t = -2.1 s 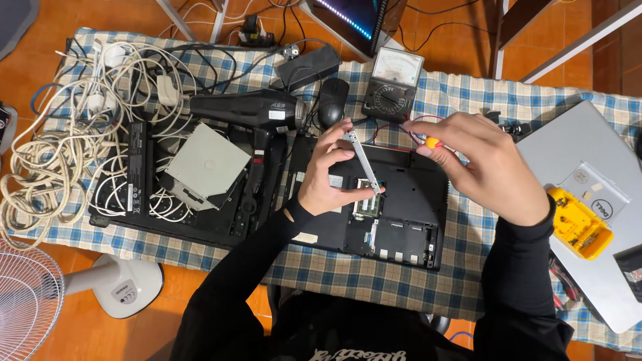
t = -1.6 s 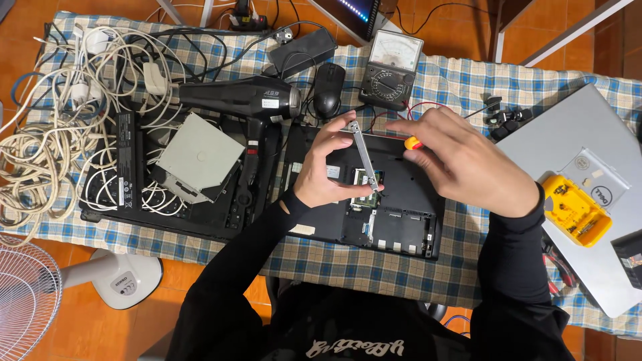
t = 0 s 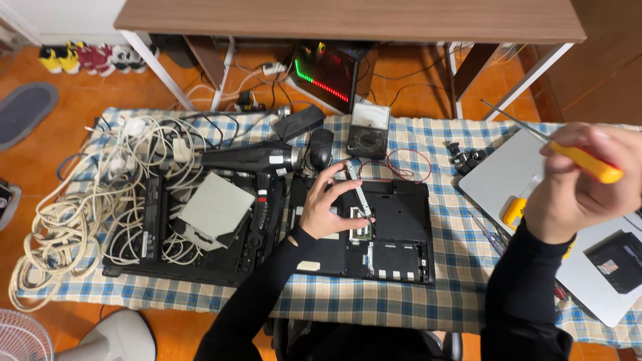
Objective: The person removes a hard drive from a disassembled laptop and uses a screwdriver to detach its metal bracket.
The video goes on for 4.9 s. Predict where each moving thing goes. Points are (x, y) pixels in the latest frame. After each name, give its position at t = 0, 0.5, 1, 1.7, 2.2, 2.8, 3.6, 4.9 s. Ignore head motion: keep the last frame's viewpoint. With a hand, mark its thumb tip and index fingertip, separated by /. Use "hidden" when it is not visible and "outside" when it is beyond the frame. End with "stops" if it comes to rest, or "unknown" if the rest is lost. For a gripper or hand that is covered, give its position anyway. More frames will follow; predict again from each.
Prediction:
hard drive in silver metal bracket: (357, 191) (361, 190) (336, 187) (345, 184) (347, 186) stops
yellow-handled screwdriver: (558, 147) (621, 214) (640, 232) (594, 286) (589, 279) (589, 281) (592, 286) (597, 287)
left hand: (367, 220)/(357, 182) (370, 220)/(362, 182) (345, 207)/(333, 173) (357, 214)/(346, 174) (358, 216)/(348, 177) stops
right hand: (555, 151)/(584, 138) (629, 231)/(628, 215) outside (610, 304)/(612, 298) (609, 293)/(612, 290) (608, 295)/(609, 291) (612, 299)/(610, 295) (619, 301)/(617, 295)

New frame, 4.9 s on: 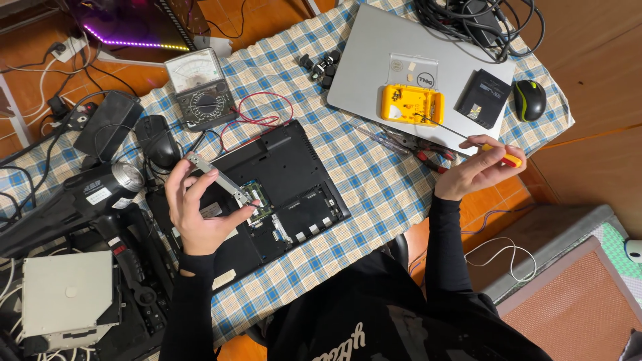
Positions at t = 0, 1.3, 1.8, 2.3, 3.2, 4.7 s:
hard drive in silver metal bracket: (223, 180) (233, 185) (229, 185) (239, 186) (225, 180) (234, 185)
left hand: (253, 201)/(214, 172) (263, 208)/(227, 176) (259, 208)/(224, 175) (264, 202)/(228, 173) (253, 201)/(214, 172) (262, 206)/(226, 176)
right hand: (503, 152)/(501, 146) (497, 170)/(492, 154) (496, 168)/(491, 152) (515, 159)/(520, 150) (496, 152)/(494, 147) (493, 172)/(482, 157)

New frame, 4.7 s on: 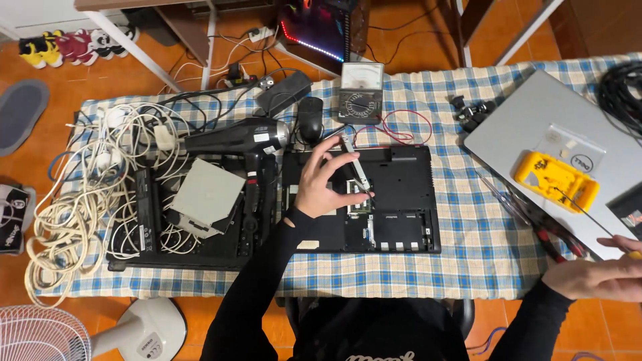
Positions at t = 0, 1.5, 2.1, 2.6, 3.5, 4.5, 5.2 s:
yellow-handled screwdriver: (622, 247) (621, 246) (625, 248) (624, 248) (625, 248) (630, 267) (618, 241)
right hand: (630, 270)/(619, 249) (627, 269)/(622, 244) (631, 266)/(626, 239) (630, 270)/(620, 244) (631, 269)/(622, 243) outside/(641, 269) outside

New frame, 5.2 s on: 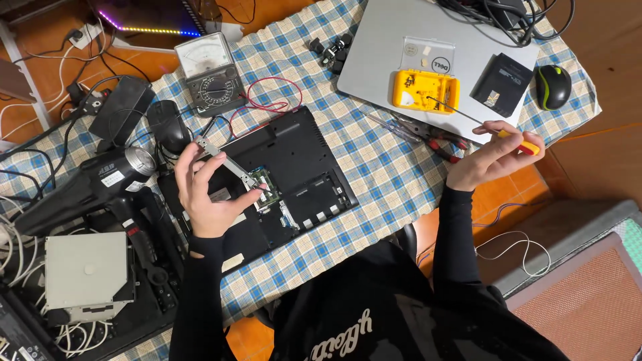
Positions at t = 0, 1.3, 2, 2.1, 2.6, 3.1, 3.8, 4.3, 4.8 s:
right hand: (519, 139)/(519, 132) (512, 138)/(516, 132) (516, 141)/(518, 134) (518, 141)/(519, 134) (516, 143)/(516, 137) (503, 158)/(491, 141) (517, 138)/(521, 132) (511, 134)/(515, 127) (511, 134)/(513, 128)

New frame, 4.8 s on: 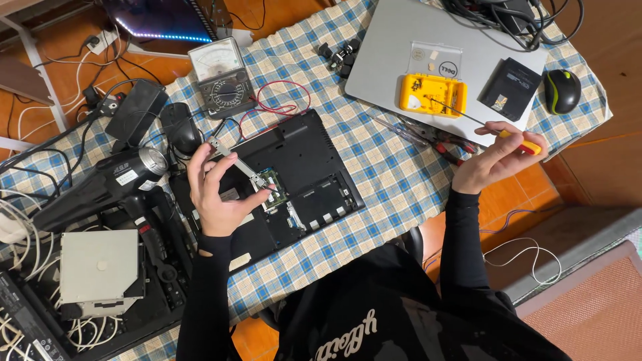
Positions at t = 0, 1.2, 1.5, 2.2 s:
yellow-handled screwdriver: (499, 131) (501, 133) (497, 125) (491, 109)
right hand: (519, 139)/(522, 133) (520, 140)/(523, 134) (520, 133)/(521, 126) (516, 125)/(500, 109)

